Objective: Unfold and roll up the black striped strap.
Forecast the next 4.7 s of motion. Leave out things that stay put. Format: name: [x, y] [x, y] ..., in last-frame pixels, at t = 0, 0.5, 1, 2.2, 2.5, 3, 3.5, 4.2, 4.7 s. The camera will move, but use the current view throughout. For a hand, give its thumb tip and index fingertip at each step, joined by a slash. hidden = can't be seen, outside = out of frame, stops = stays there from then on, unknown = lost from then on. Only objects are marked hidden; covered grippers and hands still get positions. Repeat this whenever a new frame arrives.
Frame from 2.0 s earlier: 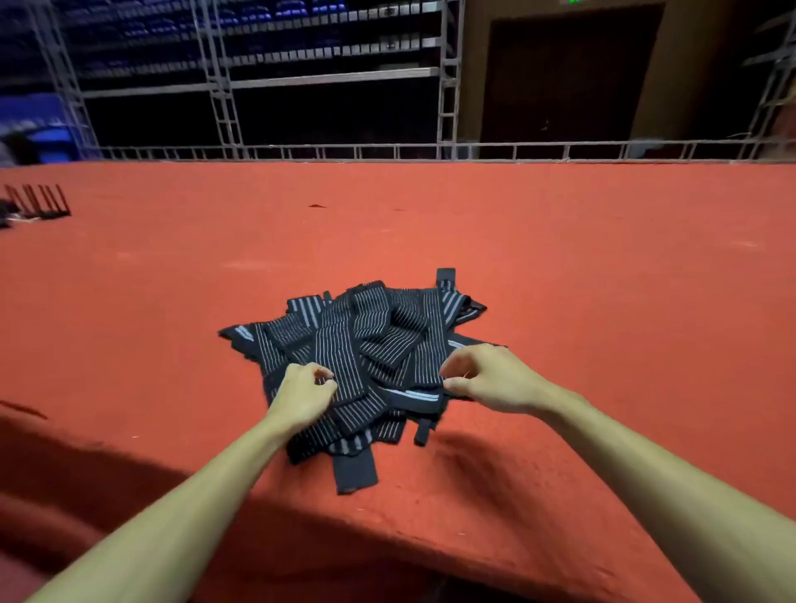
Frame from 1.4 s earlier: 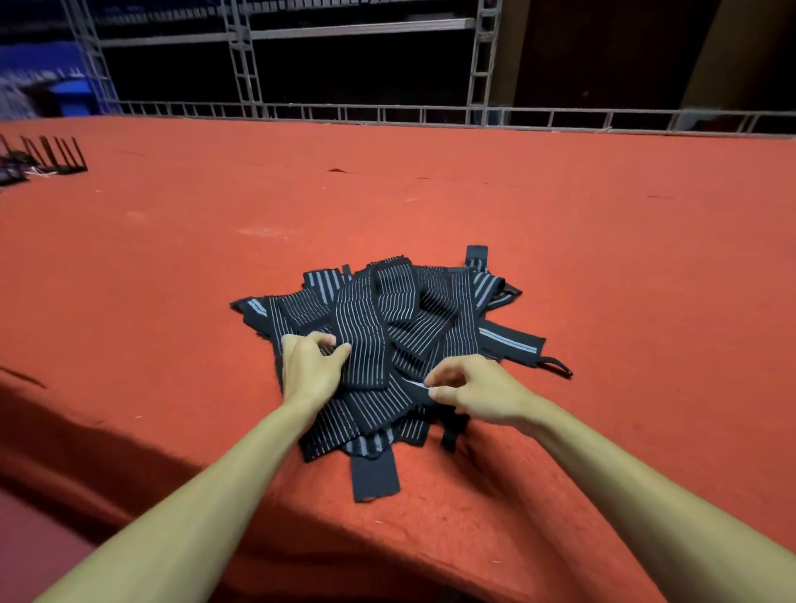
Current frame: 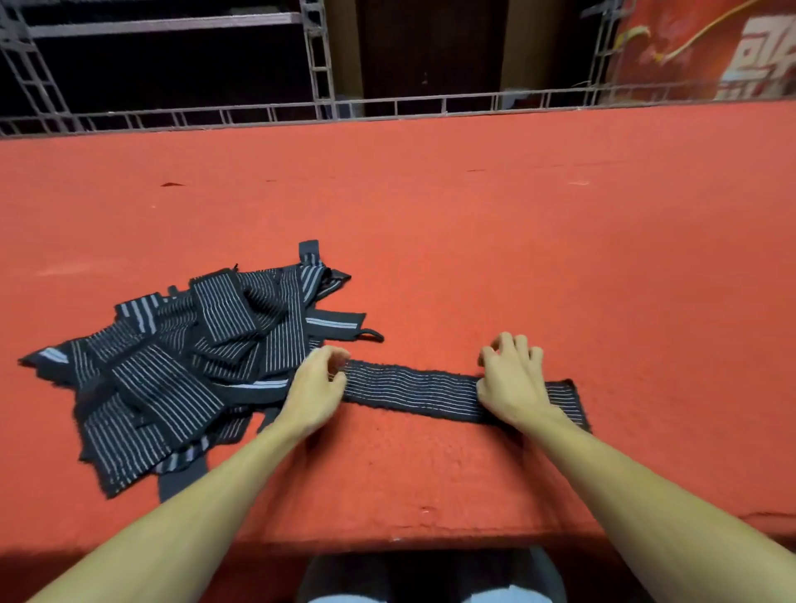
black striped strap: [435, 393] [434, 391] [465, 361] [532, 435] [530, 439] [518, 391] stops
black striped strap: [224, 307] [224, 307] [224, 307] [224, 307] [224, 307] [224, 307] [224, 307] [237, 295] [317, 317]
left hand: [336, 378]/[345, 360] [342, 359]/[341, 342] [429, 320]/[417, 294] [501, 374]/[485, 347] [495, 365]/[493, 362] [369, 379]/[389, 362] [200, 340]/[206, 335] [248, 320]/[246, 317] [343, 357]/[347, 358]
right hand: [488, 374]/[488, 361] [425, 369]/[423, 362] [439, 244]/[435, 245] [514, 310]/[513, 305] [511, 332]/[514, 311] [415, 341]/[409, 325] [275, 342]/[271, 334] [274, 286]/[266, 308] [390, 346]/[374, 340]

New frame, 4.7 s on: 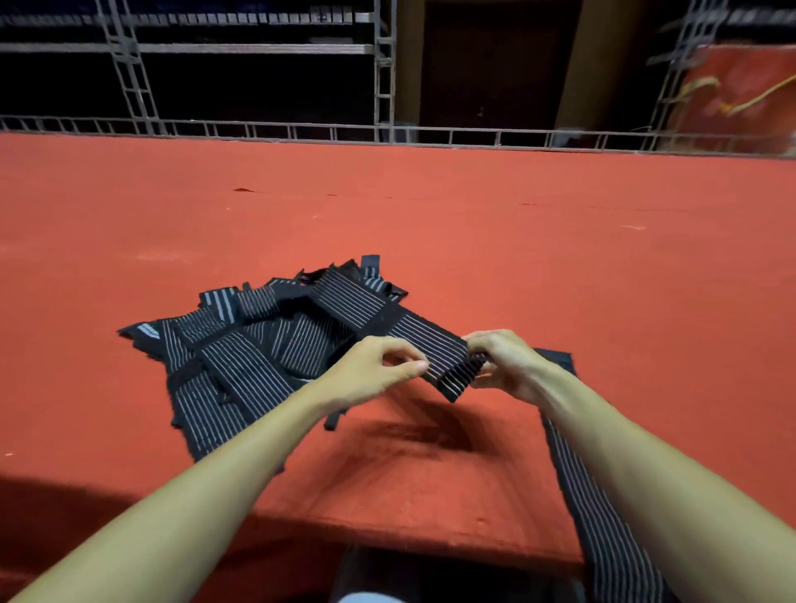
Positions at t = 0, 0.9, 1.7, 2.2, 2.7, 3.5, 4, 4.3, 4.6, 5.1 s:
black striped strap: [595, 491] [595, 491] [595, 491] [595, 491] [595, 491] [595, 491] [592, 450] [614, 446] [668, 429] [687, 526]
black striped strap: [392, 326] [462, 432] [465, 433] [507, 397] [570, 414] [510, 472] [496, 486] stops
left hand: [425, 366]/[428, 367] [373, 373]/[362, 349] [384, 387]/[399, 363] [476, 372]/[503, 357] [565, 380]/[571, 370] [511, 405]/[516, 388] [542, 402]/[546, 400] [558, 405]/[537, 382] [597, 423]/[593, 403] [603, 440]/[609, 423]
right hand: [464, 362]/[449, 355] [434, 382]/[424, 380] [415, 355]/[408, 359] [494, 274]/[491, 257] [548, 245]/[551, 243] [499, 352]/[501, 345] [556, 357]/[554, 357] [576, 346]/[576, 344] [620, 305]/[626, 300] [585, 312]/[596, 310]

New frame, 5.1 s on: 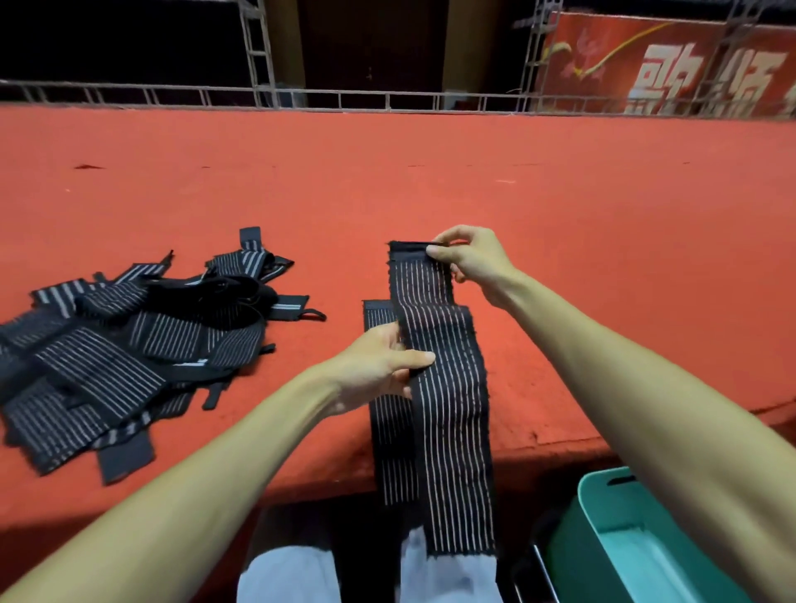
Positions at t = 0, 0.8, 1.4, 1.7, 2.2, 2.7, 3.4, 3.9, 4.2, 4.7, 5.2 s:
black striped strap: [448, 398] [389, 349] [390, 346] [389, 339] [383, 353] [385, 350] [383, 341] [380, 343] [378, 342] stops
left hand: [438, 358]/[444, 343] [369, 305]/[369, 303] [369, 301]/[368, 296] [375, 301]/[370, 297] [377, 271]/[383, 277] [377, 263]/[383, 262] [373, 304]/[376, 298] [371, 301]/[375, 296] [364, 302]/[370, 295] [368, 298]/[372, 289] [362, 302]/[369, 298]
right hand: [427, 253]/[434, 249] [391, 303]/[391, 300] [387, 303]/[390, 299] [391, 298]/[391, 293] [397, 270]/[400, 265] [394, 257]/[395, 268] [388, 295]/[385, 308] [389, 303]/[388, 295] [384, 301]/[382, 296] [385, 303]/[384, 298] [385, 314]/[384, 302]

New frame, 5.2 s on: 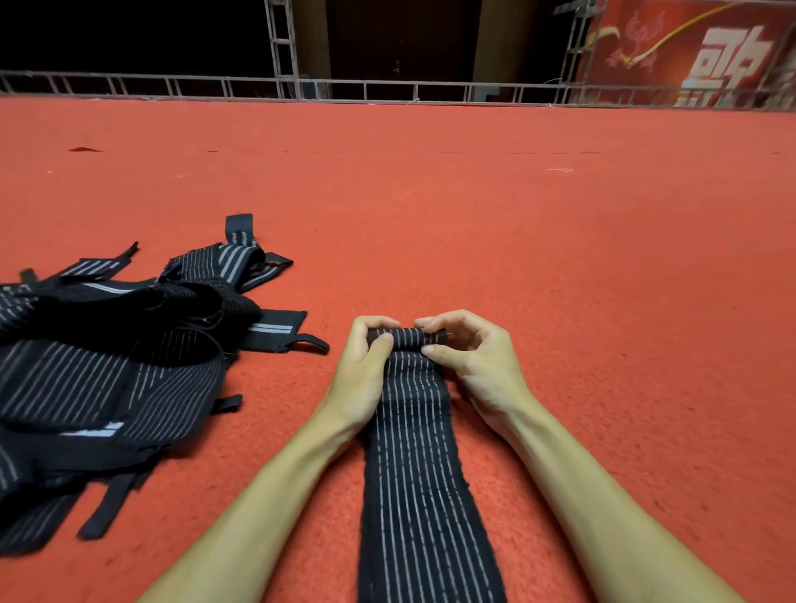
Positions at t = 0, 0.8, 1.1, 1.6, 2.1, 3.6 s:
black striped strap: [415, 454] [418, 448] [416, 451] [419, 450] [416, 449] [422, 417]
left hand: [389, 332]/[399, 326] [392, 319]/[401, 322] [393, 331]/[396, 325] [402, 333]/[405, 314] [388, 337]/[389, 309] [406, 342]/[398, 305]
right hand: [425, 352]/[425, 334] [416, 344]/[417, 325] [418, 332]/[413, 325] [416, 357]/[420, 332] [420, 336]/[413, 320] [425, 314]/[419, 329]

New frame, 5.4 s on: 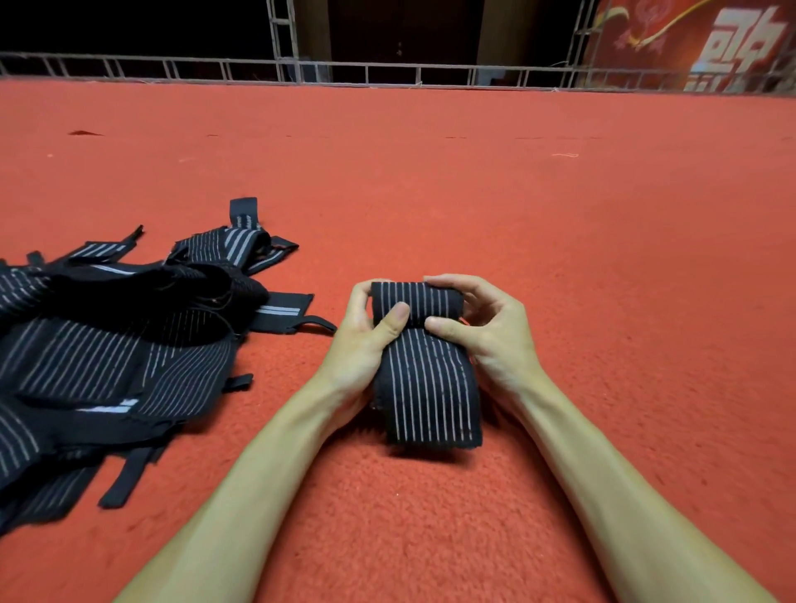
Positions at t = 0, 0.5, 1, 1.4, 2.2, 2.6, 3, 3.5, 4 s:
black striped strap: [423, 354] [426, 353] [430, 352] [427, 348] [585, 321] [671, 337] [654, 329] [664, 326] [664, 326]

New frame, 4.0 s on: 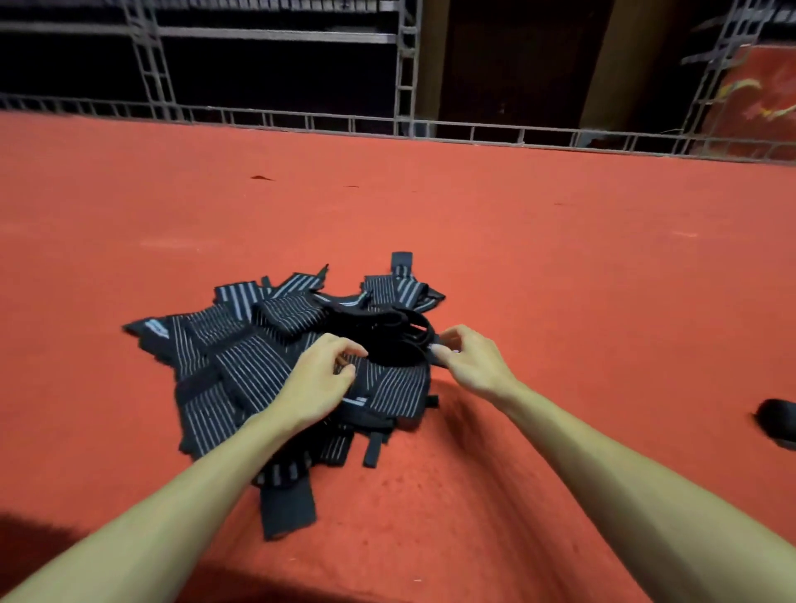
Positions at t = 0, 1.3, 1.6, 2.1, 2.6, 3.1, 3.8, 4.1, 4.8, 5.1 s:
black striped strap: [392, 342] [672, 417] [741, 445] outside outside outside [645, 503] [641, 514] [605, 414] [605, 414]
left hand: [348, 369]/[369, 359] [611, 410]/[597, 398] [689, 329]/[678, 337] [749, 332]/[772, 310] [778, 356]/outside outside [603, 425]/[592, 401] [593, 420]/[593, 406] [418, 409]/[426, 408] [417, 405]/[423, 403]
right hand: [434, 345]/[439, 341] [692, 319]/[686, 302] [726, 362]/[721, 352] [741, 284]/[723, 323] outside [794, 276]/outside [602, 366]/[601, 362] [615, 375]/[601, 357] [431, 352]/[431, 355] [412, 346]/[424, 332]

